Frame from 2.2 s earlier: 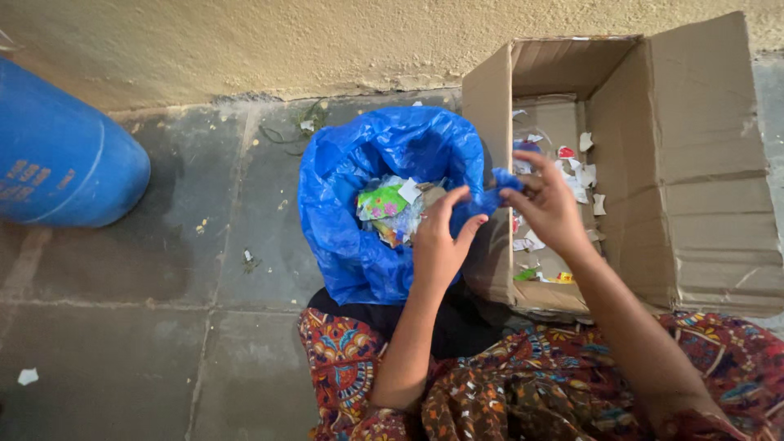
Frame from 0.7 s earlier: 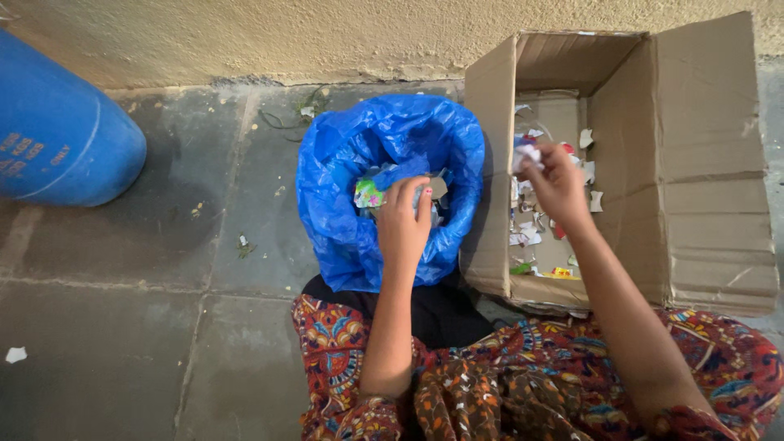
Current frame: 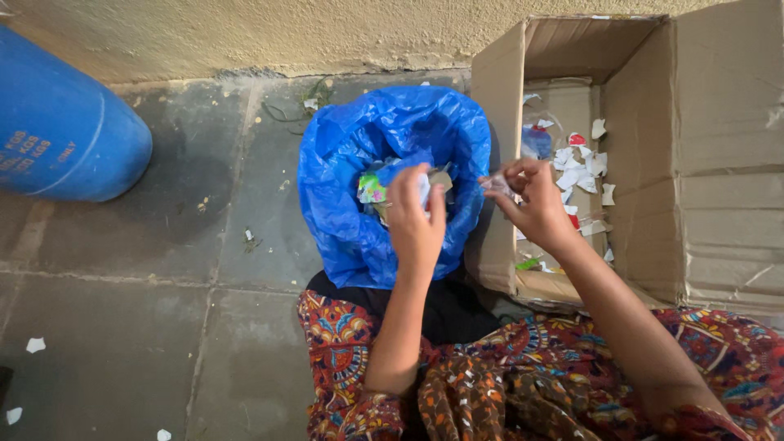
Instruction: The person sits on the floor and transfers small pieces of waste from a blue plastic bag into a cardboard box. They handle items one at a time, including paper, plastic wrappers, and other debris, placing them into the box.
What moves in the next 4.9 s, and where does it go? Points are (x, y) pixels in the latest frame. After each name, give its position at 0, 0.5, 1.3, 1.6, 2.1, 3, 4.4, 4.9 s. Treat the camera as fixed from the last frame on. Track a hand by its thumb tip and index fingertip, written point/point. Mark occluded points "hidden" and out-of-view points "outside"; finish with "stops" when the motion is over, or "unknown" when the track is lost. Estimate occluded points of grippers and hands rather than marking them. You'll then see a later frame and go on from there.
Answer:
brown cardboard scraps: hidden hidden hidden hidden (591, 145) (555, 161) (519, 177) (526, 175)
left hand: (442, 185)/(426, 165) (425, 181)/(413, 168) (432, 185)/(429, 179) (437, 187)/(432, 184) (439, 191)/(434, 188) (453, 194)/(446, 181) (497, 212)/(491, 203) (446, 189)/(435, 170)
right hand: (490, 194)/(513, 170) (521, 171)/(551, 122) (507, 253)/(498, 243) (532, 189)/(534, 171) (569, 149)/(567, 139) (527, 167)/(524, 159) (496, 183)/(492, 173) (502, 178)/(497, 171)

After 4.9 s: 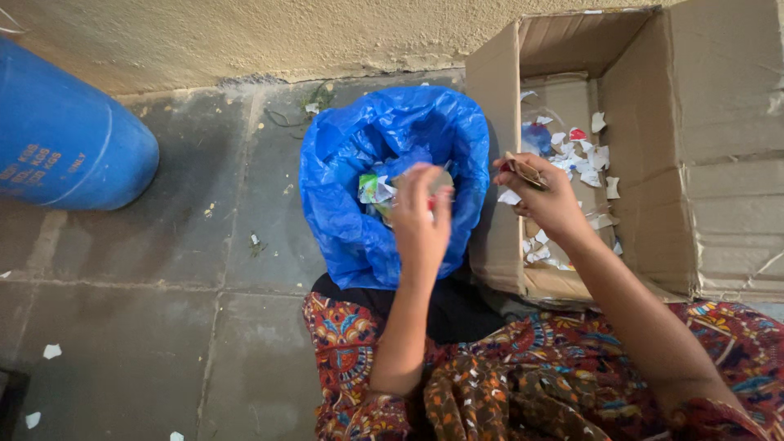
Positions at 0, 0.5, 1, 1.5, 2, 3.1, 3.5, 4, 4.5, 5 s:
brown cardboard scraps: (527, 172) (521, 184) (518, 180) (505, 188) (491, 203) (413, 208) (385, 210) stops
small white paper scrap: (508, 197) (497, 204) (421, 165) (421, 165) (421, 165) (421, 165) (421, 165) hidden hidden hidden
small red wrapper piece: hidden hidden (491, 175) (442, 184) (368, 177) stops
bunch of paper and foil scraps: hidden hidden hidden (554, 159) (554, 159) (554, 159) (554, 159) (554, 159) (531, 128) (538, 189)
left hand: (448, 189)/(435, 170) (490, 205)/(485, 196) (463, 191)/(451, 172) (439, 185)/(433, 174) (474, 194)/(470, 187) (426, 182)/(413, 170) (490, 205)/(482, 199) (450, 187)/(428, 163) (455, 187)/(440, 170) (476, 221)/(463, 204)
right hand: (503, 176)/(498, 169) (497, 183)/(493, 172) (491, 188)/(489, 177) (490, 196)/(485, 179) (480, 214)/(476, 200) (487, 197)/(495, 166) (520, 210)/(496, 158) (540, 196)/(550, 136) (506, 187)/(503, 156) (534, 212)/(533, 192)

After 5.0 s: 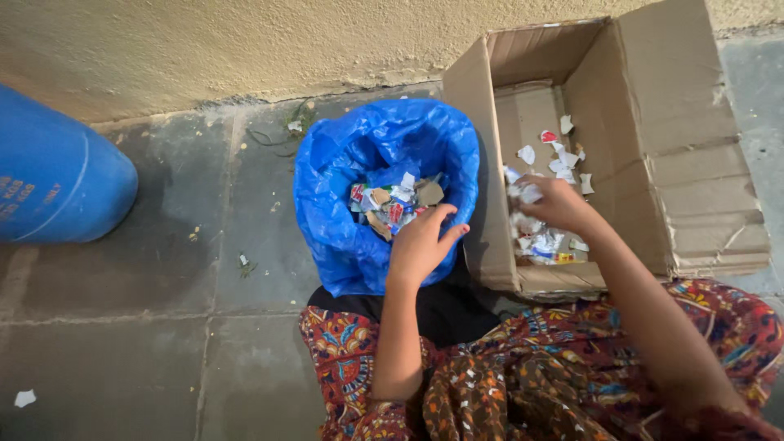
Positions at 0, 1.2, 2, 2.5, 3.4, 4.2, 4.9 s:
black and clear plastic wrapper: hidden (509, 186) (402, 190) (408, 184) stops
bunch of paper and foil scraps: (524, 191) (587, 166) (594, 157) (550, 176) (571, 160) (571, 154) (537, 175)
left hand: (466, 226)/(452, 210) (481, 213)/(481, 205) (400, 194)/(391, 176) (515, 224)/(514, 197) (448, 198)/(440, 179) (480, 210)/(483, 200) (483, 206)/(478, 189)
right hand: (520, 211)/(517, 192) (584, 164)/(588, 160) (588, 159)/(593, 153) (539, 191)/(538, 182) (544, 178)/(550, 169) (552, 169)/(557, 163) (510, 202)/(515, 192)

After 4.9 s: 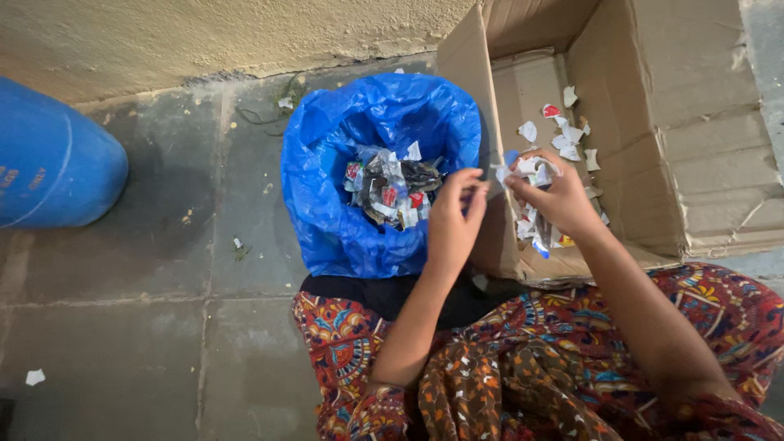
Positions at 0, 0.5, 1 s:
bunch of paper and foil scraps: (534, 172) (526, 185) (551, 170)
left hand: (480, 188)/(474, 169) (485, 192)/(484, 178) (443, 174)/(427, 153)
right hand: (509, 182)/(514, 171) (504, 197)/(503, 185) (534, 183)/(533, 173)

